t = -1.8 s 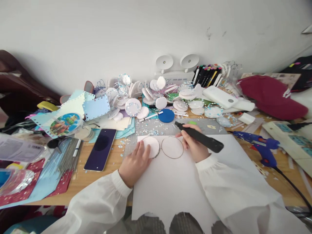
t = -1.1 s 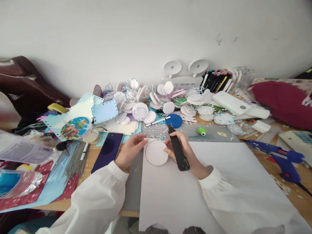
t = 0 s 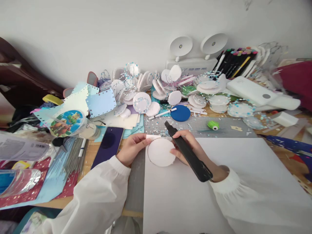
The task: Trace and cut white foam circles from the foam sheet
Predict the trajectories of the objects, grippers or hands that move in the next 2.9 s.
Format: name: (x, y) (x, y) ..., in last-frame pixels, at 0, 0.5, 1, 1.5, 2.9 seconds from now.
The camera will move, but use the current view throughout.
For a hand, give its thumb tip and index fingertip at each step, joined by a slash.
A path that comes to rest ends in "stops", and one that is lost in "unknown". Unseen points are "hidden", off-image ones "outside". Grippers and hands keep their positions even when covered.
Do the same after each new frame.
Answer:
left hand: (152, 139)/(156, 139) (152, 149)/(156, 146) (150, 159)/(151, 157) (152, 157)/(151, 156) (154, 150)/(147, 155)

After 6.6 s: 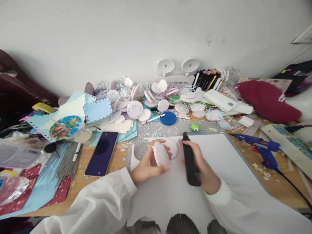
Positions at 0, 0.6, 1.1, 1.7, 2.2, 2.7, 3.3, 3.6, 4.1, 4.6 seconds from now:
black utility knife: hidden hidden (187, 139) (188, 134) (188, 138) (184, 141) (184, 150) (183, 154) stops
white foam circle: (161, 156) (163, 157) (165, 160) (161, 154) (160, 151) (158, 149) (159, 153) stops
left hand: (171, 174)/(165, 144) (171, 176)/(169, 144) (172, 180)/(169, 142) (170, 169)/(162, 141) (168, 161)/(159, 138) (166, 161)/(158, 137) (162, 163)/(159, 142) (162, 165)/(160, 142) stops

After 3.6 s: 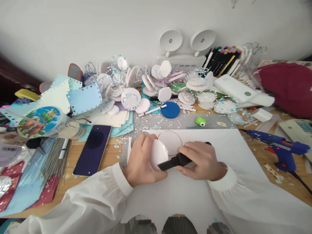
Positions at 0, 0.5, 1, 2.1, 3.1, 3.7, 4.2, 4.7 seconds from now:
black utility knife: (186, 157) (186, 159) (186, 159) (184, 162) (185, 159) (187, 158) (191, 149) (186, 163)
left hand: (160, 167)/(159, 140) (161, 166)/(159, 141) (163, 168)/(159, 141) (165, 171)/(160, 141) (162, 167)/(160, 142) (161, 167)/(161, 142) (161, 160)/(158, 139) (169, 165)/(161, 142)
right hand: (175, 165)/(179, 154) (175, 166)/(179, 155) (175, 168)/(178, 156) (175, 171)/(177, 158) (175, 168)/(178, 155) (175, 167)/(179, 154) (178, 154)/(183, 145) (176, 159)/(177, 154)

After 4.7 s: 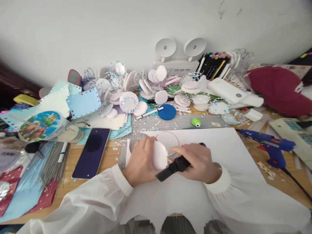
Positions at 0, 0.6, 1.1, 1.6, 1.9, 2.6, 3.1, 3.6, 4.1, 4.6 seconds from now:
black utility knife: (182, 162) (191, 145) (184, 157) (184, 156) (192, 142) (181, 166) (180, 165) (187, 154) (180, 167) (191, 145)
white foam circle: (159, 156) (161, 157) (158, 158) (158, 158) (159, 160) (159, 159) (160, 159) (160, 161) (161, 161) (163, 166)
left hand: (166, 164)/(159, 143) (164, 169)/(162, 143) (158, 168)/(160, 141) (159, 167)/(159, 143) (158, 169)/(159, 145) (163, 169)/(161, 143) (167, 169)/(163, 143) (161, 173)/(164, 145) (168, 171)/(165, 142) (163, 178)/(169, 148)
right hand: (173, 159)/(173, 153) (184, 144)/(182, 136) (171, 164)/(177, 156) (170, 163)/(177, 155) (179, 146)/(185, 142) (173, 157)/(169, 156) (173, 155)/(172, 158) (186, 146)/(180, 145) (172, 157)/(169, 155) (188, 138)/(184, 138)

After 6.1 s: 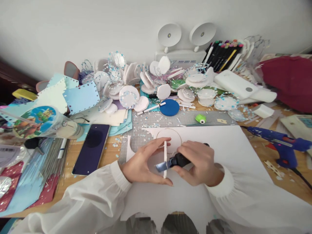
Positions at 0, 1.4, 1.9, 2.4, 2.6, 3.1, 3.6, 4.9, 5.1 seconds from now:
black utility knife: (183, 158) (187, 154) (185, 153) (186, 151) (185, 154) (195, 140) (195, 142) (202, 137) (205, 135)
white foam circle: (165, 160) (161, 151) (158, 152) (157, 153) (158, 155) (155, 149) (151, 152) (166, 181) (163, 162)
left hand: (173, 196)/(174, 141) (163, 170)/(164, 132) (153, 167)/(166, 135) (151, 169)/(165, 136) (151, 171)/(167, 137) (151, 152)/(164, 131) (142, 127)/(169, 146) (166, 174)/(173, 165) (164, 146)/(170, 139)
right hand: (174, 162)/(179, 155) (179, 160)/(183, 154) (173, 160)/(180, 154) (176, 157)/(181, 152) (174, 161)/(180, 154) (186, 142)/(189, 139) (185, 144)/(188, 140) (183, 134)/(192, 133) (187, 131)/(195, 131)

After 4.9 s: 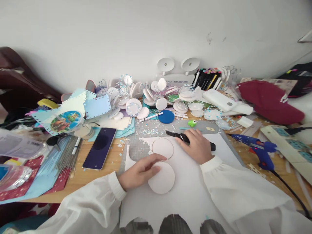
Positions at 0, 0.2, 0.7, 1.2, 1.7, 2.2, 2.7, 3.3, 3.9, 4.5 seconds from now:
black utility knife: (192, 140) (194, 138) (195, 136) (194, 137) (195, 137) (210, 128) (230, 159) (200, 132) (186, 128) (193, 129)
white foam circle: (161, 177) (160, 161) (159, 155) (159, 155) (147, 128) stops
left hand: (161, 165)/(166, 160) (160, 144)/(165, 139) unknown
right hand: (177, 137)/(184, 137) (179, 135)/(186, 135) (181, 133)/(188, 135) (180, 133)/(188, 136) (180, 133)/(188, 136) (203, 130)/(202, 121) (227, 151)/(221, 137) (186, 129)/(179, 132) (177, 131)/(175, 128) (178, 134)/(174, 131)

